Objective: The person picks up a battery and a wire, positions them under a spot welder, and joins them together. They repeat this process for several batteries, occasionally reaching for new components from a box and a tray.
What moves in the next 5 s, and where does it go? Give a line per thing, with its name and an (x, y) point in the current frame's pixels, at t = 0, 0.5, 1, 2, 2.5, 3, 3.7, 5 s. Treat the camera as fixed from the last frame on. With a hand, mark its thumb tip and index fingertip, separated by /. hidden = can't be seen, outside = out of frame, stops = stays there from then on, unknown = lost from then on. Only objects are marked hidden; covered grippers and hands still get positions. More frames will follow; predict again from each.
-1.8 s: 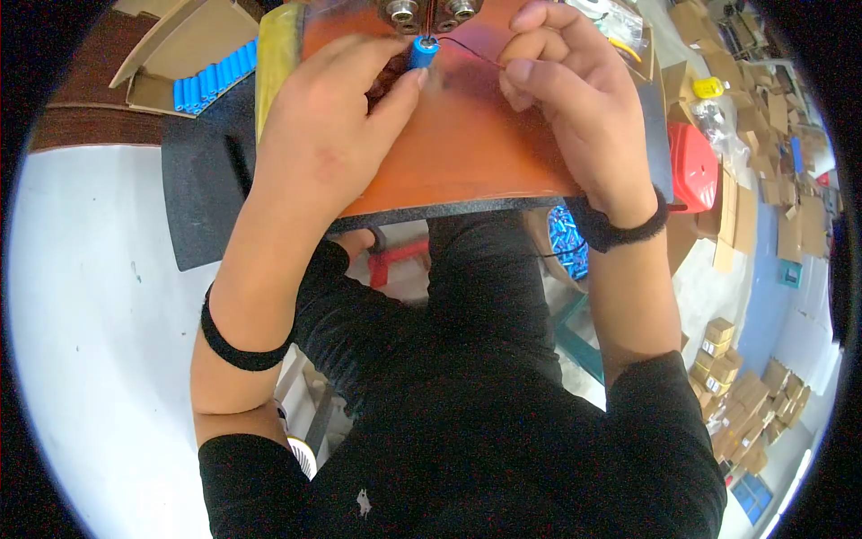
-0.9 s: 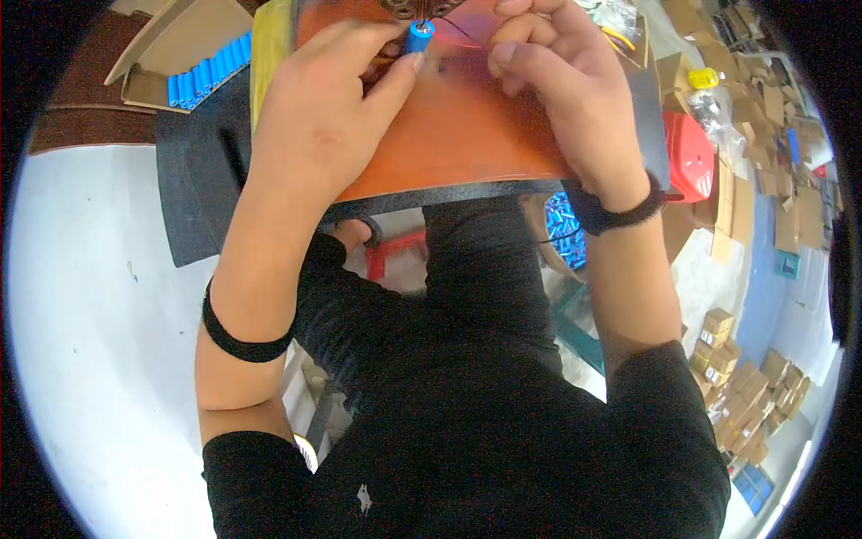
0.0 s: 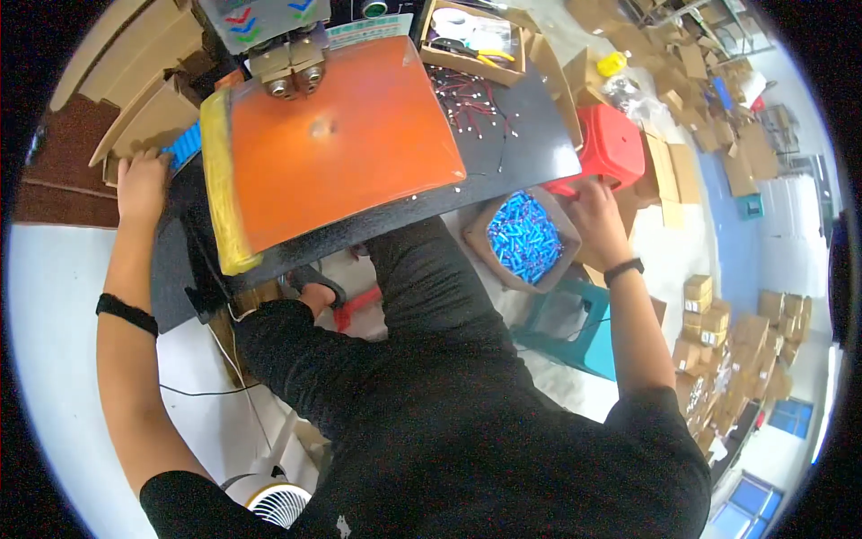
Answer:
blue cylindrical battery: hidden (213, 164) (299, 133) (320, 108) (321, 108) (331, 131) (318, 111) (327, 108)
red and black wire lead: (505, 132) (505, 116) (547, 85) (437, 101) (443, 100) (442, 76) (375, 100) (370, 103)
left hand: (156, 172)/(163, 156) (194, 177)/(193, 149) (300, 148)/(292, 120) (326, 125)/(306, 109) (325, 127)/(301, 109) (334, 153)/(317, 125) (320, 133)/(311, 114) (335, 125)/(319, 125)
right hand: (577, 202)/(579, 183) (512, 105)/(511, 99) (567, 97)/(567, 93) (467, 109)/(466, 104) (474, 107)/(467, 100) (477, 91)/(469, 82) (393, 93)/(398, 102) (370, 96)/(380, 110)

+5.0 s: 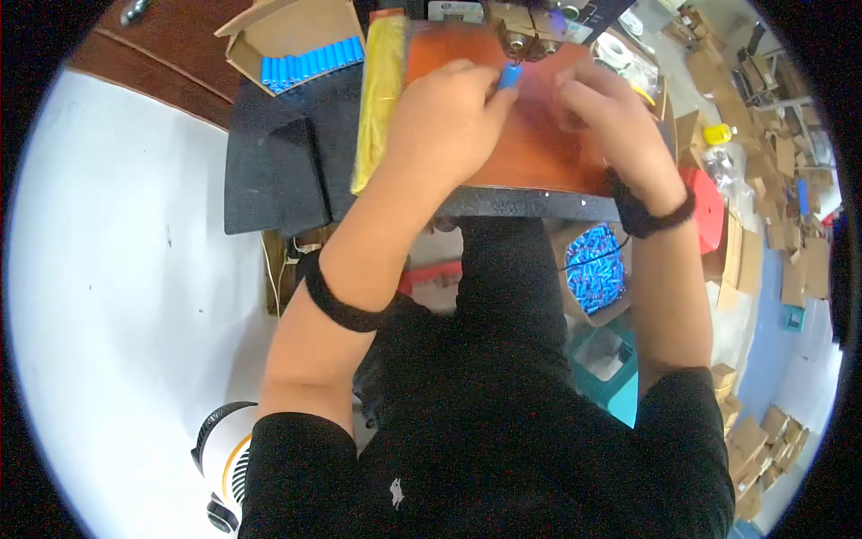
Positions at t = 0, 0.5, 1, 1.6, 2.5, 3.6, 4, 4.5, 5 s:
blue cylindrical battery: hidden hidden hidden (310, 62) (500, 83) stops
red and black wire lead: hidden hidden (623, 154) (621, 160) (617, 117) (599, 118) (593, 108) (594, 108) (594, 115)
left hand: (514, 97)/(494, 90) (368, 55)/(363, 41) (339, 59)/(338, 43) (313, 63)/(302, 42) (501, 100)/(488, 76) (506, 98)/(486, 76) (504, 95)/(486, 72) (507, 95)/(483, 70) (510, 95)/(483, 78)
right hand: (559, 87)/(560, 103) (717, 219)/(708, 223) (676, 251)/(679, 243) (644, 167)/(649, 165) (644, 139)/(648, 133) (620, 137)/(627, 128) (617, 129)/(623, 120) stops

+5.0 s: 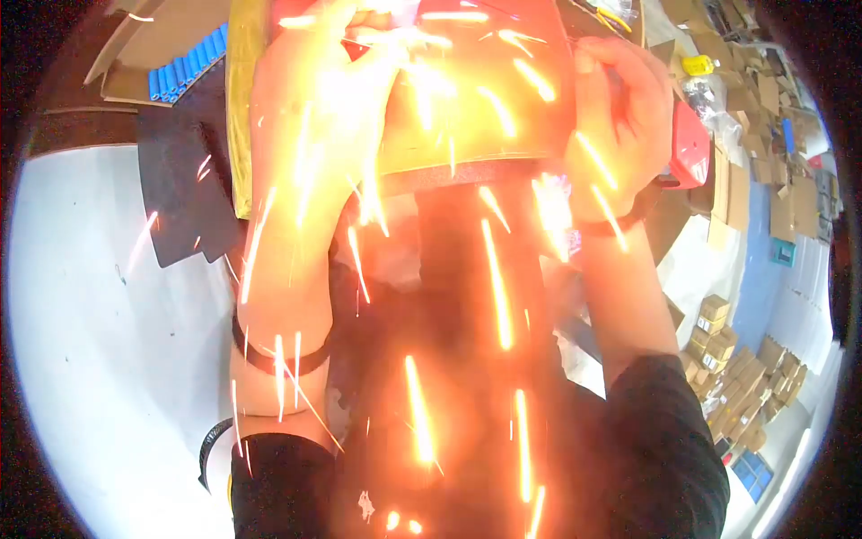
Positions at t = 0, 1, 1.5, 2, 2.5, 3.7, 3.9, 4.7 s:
red and black wire lead: (550, 44) (462, 17) (450, 11) (452, 13) (455, 11) (454, 13) (457, 13) (443, 36)
left hand: (414, 35)/(379, 21) (393, 43)/(378, 24) (394, 39)/(374, 16) (396, 40)/(379, 16) (401, 39)/(376, 17) (417, 36)/(400, 10) (413, 30)/(397, 9) (399, 45)/(369, 18)
right hand: (583, 57)/(590, 44) (506, 14)/outside (507, 19)/outside (517, 33)/outside (510, 23)/outside (473, 40)/(483, 4) (480, 40)/(488, 3) (472, 56)/(482, 2)

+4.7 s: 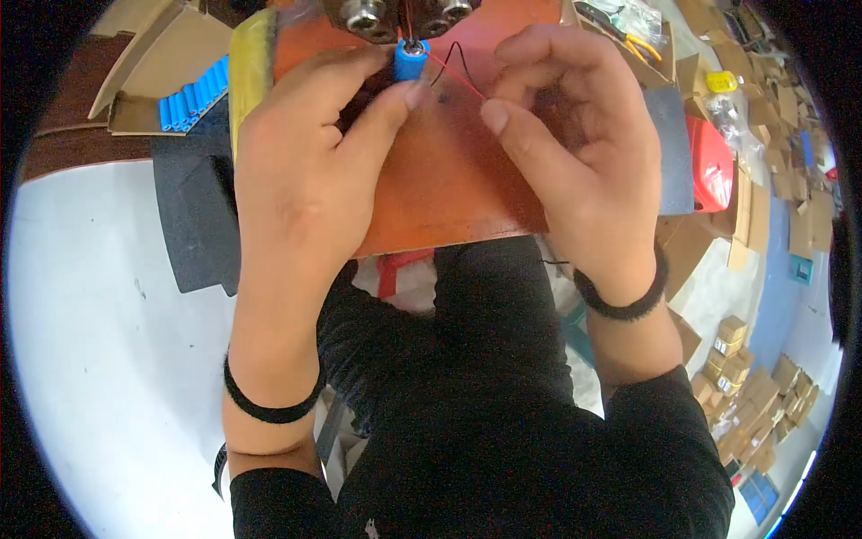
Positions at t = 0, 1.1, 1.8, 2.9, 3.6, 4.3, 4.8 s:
blue cylindrical battery: (409, 62) (508, 130) hidden hidden hidden hidden hidden
red and black wire lead: (466, 75) (586, 114) hidden hidden hidden hidden hidden
blue cylindrical battery: hidden hidden hidden (391, 107) (423, 64) (422, 61) (428, 54)
red and black wire lead: hidden hidden (616, 129) (657, 137) (546, 64) (529, 57) (539, 58)
left hand: (417, 98)/(382, 61) (414, 122)/(392, 89) (231, 75)/(227, 56) (384, 139)/(376, 91) (431, 102)/(399, 54) (425, 91)/(395, 49) (428, 86)/(394, 48)
right hand: (497, 116)/(509, 51) (615, 143)/(640, 91) (672, 233)/(682, 214) (686, 168)/(681, 156) (589, 69)/(579, 80) (566, 51)/(561, 73) (571, 55)/(565, 68)

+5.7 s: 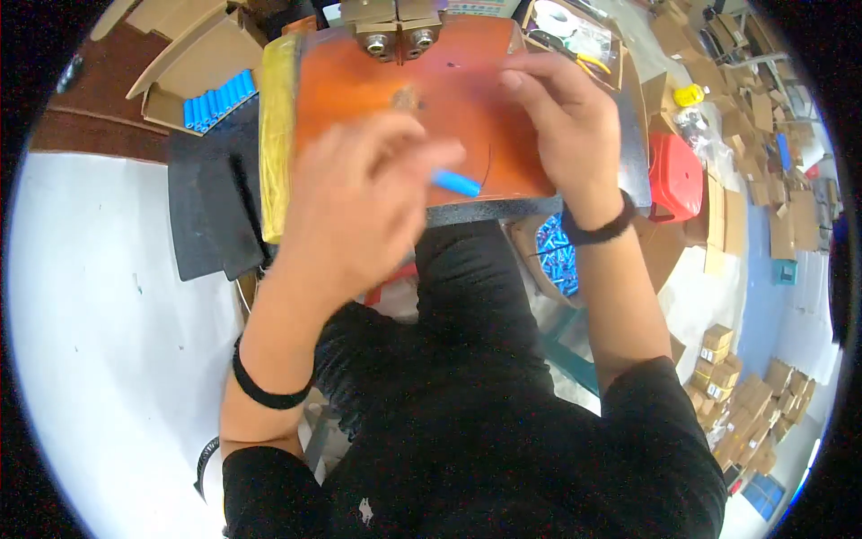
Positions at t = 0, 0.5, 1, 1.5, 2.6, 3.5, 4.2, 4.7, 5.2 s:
blue cylindrical battery: (455, 183) (378, 142) (396, 101) (402, 75) (388, 97) (407, 96) (407, 89) (378, 113) (372, 127)
red and black wire lead: (490, 115) (486, 93) (462, 96) (452, 86) (429, 102) (450, 98) (446, 100) (422, 122) (451, 102)
left hand: (422, 192)/(444, 147) (392, 199)/(403, 149) (408, 121)/(390, 99) (411, 94)/(388, 74) (401, 113)/(387, 91) (420, 110)/(403, 89) (418, 102)/(403, 78) (394, 120)/(380, 102) (383, 138)/(369, 116)
right hand: (514, 77)/(509, 66) (520, 86)/(512, 52) (484, 64)/(477, 36) (476, 51)/(479, 34) (447, 76)/(453, 50) (470, 66)/(472, 40) (463, 64)/(466, 42) (441, 82)/(439, 62) (447, 104)/(441, 76)

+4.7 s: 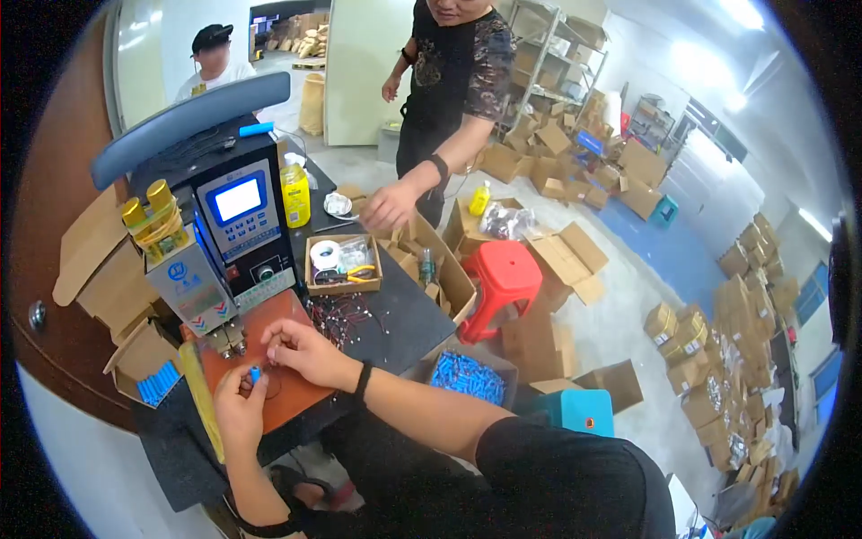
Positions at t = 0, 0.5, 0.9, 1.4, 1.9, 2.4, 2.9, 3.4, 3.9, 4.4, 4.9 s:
blue cylindrical battery: (255, 376) (255, 384) (253, 392) (249, 403) (262, 390) (352, 328) hidden hidden hidden hidden hidden
red and black wire lead: (275, 373) (279, 357) (280, 357) (282, 356) (284, 355) (360, 307) hidden hidden hidden hidden hidden
left hand: (263, 377)/(254, 369) (263, 388)/(252, 379) (259, 412)/(243, 404) (261, 402)/(253, 398) (270, 395)/(257, 383) (276, 360)/(268, 355) (269, 372)/(264, 362) (179, 388)/(175, 370) (175, 369)/(171, 357) (154, 371)/(149, 362) (150, 367)/(150, 356)
right hand: (272, 350)/(267, 340) (274, 362)/(266, 350) (273, 379)/(265, 365) (278, 372)/(268, 357) (277, 362)/(269, 352) (365, 300)/(359, 286) (521, 374)/(527, 366) (473, 407)/(469, 397) (468, 426)/(463, 420) (402, 318)/(397, 306) (375, 312)/(373, 300)

